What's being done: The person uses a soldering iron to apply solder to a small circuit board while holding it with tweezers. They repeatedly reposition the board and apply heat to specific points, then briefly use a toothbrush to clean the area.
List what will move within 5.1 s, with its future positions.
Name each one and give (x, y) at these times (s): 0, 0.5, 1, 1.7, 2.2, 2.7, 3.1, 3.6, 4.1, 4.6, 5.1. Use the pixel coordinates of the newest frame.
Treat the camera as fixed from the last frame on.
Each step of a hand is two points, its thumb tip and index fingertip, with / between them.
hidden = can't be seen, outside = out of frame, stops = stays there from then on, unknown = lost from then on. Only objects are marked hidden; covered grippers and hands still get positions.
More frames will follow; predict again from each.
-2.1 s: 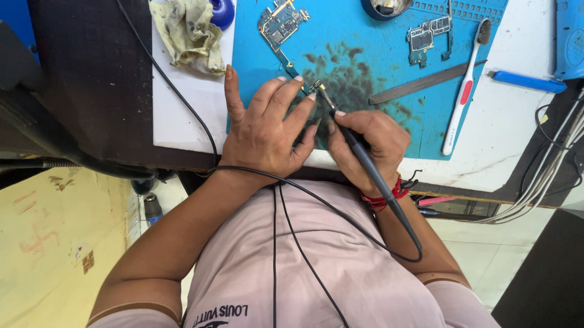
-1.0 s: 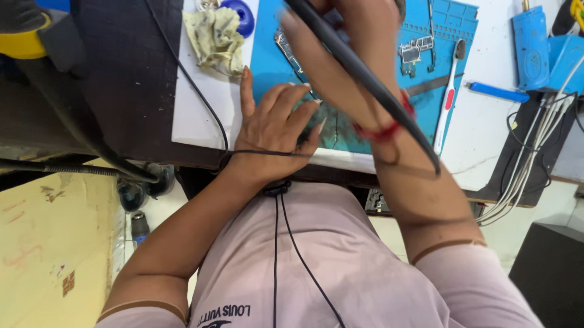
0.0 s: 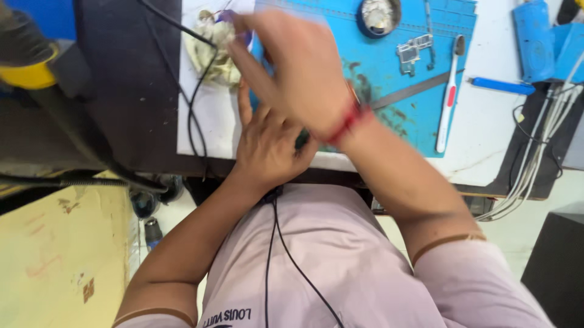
red and white toothbrush: (451, 93) (461, 105) (340, 120) (329, 105) (329, 105) (336, 121) (325, 106) (326, 101) (386, 88) (385, 94) (385, 94)
phone circuit board with long narrow arm: (284, 55) (284, 55) (286, 52) (284, 52) (292, 54) (299, 57) (298, 47) (304, 49) (305, 42) (323, 54) (323, 54)
left hand: (317, 133)/(310, 111) (317, 128)/(310, 110) (316, 130)/(312, 111) (317, 129)/(312, 113) (317, 133)/(314, 114) (318, 130)/(314, 115) (315, 128)/(310, 114) (315, 128)/(309, 116) (314, 128)/(309, 108) (282, 66)/(276, 39) (229, 19)/(230, 5)
right hand: (212, 37)/(217, 21) (454, 99)/(462, 102) (345, 138)/(336, 116) (355, 148)/(340, 118) (355, 150)/(343, 119) (353, 149)/(337, 114) (354, 147)/(339, 116) (352, 145)/(338, 113) (374, 123)/(380, 108) (354, 134)/(360, 122) (353, 142)/(356, 133)

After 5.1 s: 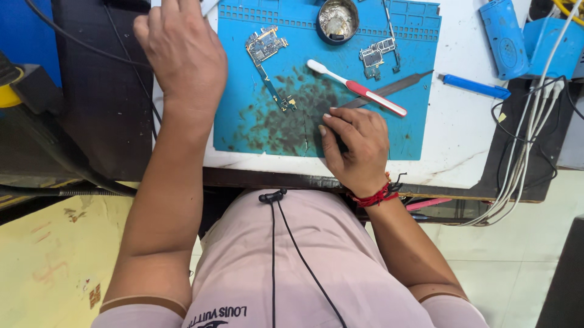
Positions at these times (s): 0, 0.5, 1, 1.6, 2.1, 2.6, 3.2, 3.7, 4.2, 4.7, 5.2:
phone circuit board with long narrow arm: (263, 49) (263, 49) (263, 49) (263, 49) (263, 49) (261, 30) (240, 33) (237, 34) (239, 34) stops
metal tweezers: (210, 7) (302, 22) (354, 126) (373, 126) (375, 132) (372, 119) (335, 100) stops
left hand: (196, 22)/(194, 9) (257, 71)/(265, 61) (301, 143)/(316, 135) (311, 141)/(310, 124) (304, 147)/(299, 144) (294, 104)/(288, 84) (289, 100)/(281, 92) (285, 101)/(281, 91) stops
right hand: (325, 129)/(326, 119) (324, 130)/(336, 109) (335, 124)/(332, 121) (352, 125)/(356, 114) (356, 130)/(359, 125) (347, 113)/(353, 102) (320, 97)/(324, 81) (312, 95)/(314, 82) stops

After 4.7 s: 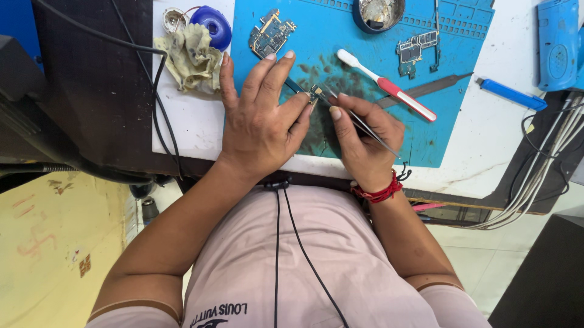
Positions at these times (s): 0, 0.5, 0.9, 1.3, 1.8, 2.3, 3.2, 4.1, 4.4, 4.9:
phone circuit board with long narrow arm: (269, 40) (269, 39) (270, 39) (269, 40) (270, 43) (272, 42) (280, 31) (293, 28) stops
metal tweezers: (361, 123) (361, 121) (361, 122) (359, 123) (364, 128) (394, 122) (358, 136) (352, 133) stops
left hand: (306, 110)/(300, 102) (306, 111)/(300, 102) (306, 110)/(301, 101) (306, 111)/(302, 99) (318, 120)/(313, 113) (322, 119)/(298, 88) (307, 112)/(298, 96) stops
right hand: (338, 109)/(341, 97) (338, 108)/(342, 94) (338, 108)/(342, 94) (333, 110)/(339, 98) (338, 122)/(348, 111) (367, 116)/(386, 94) (333, 118)/(338, 107) (327, 114)/(327, 104) stops

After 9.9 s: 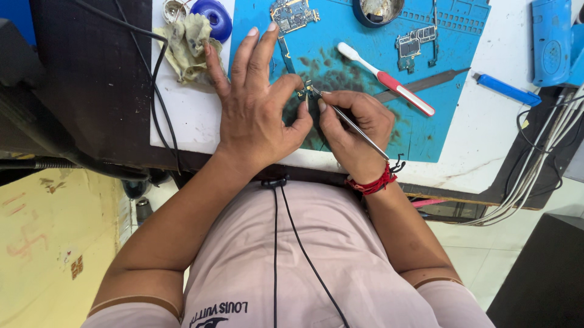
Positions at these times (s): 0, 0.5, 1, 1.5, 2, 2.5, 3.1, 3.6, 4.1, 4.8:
phone circuit board with long narrow arm: (291, 20) (292, 20) (292, 20) (292, 20) (292, 21) (291, 21) (291, 21) (334, 34) (339, 36) (340, 34)
metal tweezers: (351, 124) (351, 123) (350, 124) (350, 125) (350, 124) (351, 124) (355, 126) (365, 117) (482, 110) (456, 81)
blue utility knife: (507, 88) (507, 88) (507, 88) (507, 88) (507, 88) (507, 88) (507, 88) (507, 88) (507, 88) (539, 94)
right hand: (325, 104)/(329, 97) (325, 106)/(327, 97) (325, 104)/(326, 95) (325, 106)/(326, 97) (324, 106)/(324, 96) (326, 106)/(327, 97) (328, 102)/(333, 95) (341, 99)/(350, 89) (428, 116)/(504, 90) (527, 92)/(547, 61)

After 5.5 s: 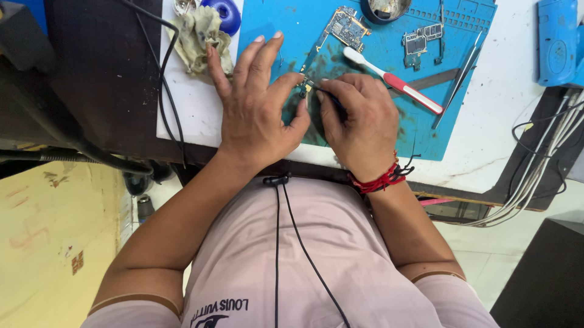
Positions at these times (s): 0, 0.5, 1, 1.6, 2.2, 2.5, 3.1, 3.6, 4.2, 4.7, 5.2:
blue utility knife: (336, 102) (336, 102) (335, 104) (336, 103) (336, 104) (334, 104) (334, 103) (336, 102) (415, 90) stops
left hand: (304, 102)/(297, 80) (304, 104)/(298, 85) (305, 105)/(299, 86) (305, 104)/(298, 86) (305, 104)/(298, 92) (305, 104)/(297, 93) (306, 103)/(297, 94) (305, 104)/(297, 94) (305, 120)/(305, 108) outside unknown
right hand: (322, 96)/(325, 83) (322, 96)/(324, 83) (321, 96)/(323, 82) (322, 95)/(324, 84) (322, 95)/(324, 84) (321, 94)/(322, 84) (319, 94)/(320, 85) (320, 100)/(321, 91) (331, 111)/(338, 108) (316, 125)/(326, 125) (322, 130)/(335, 119)

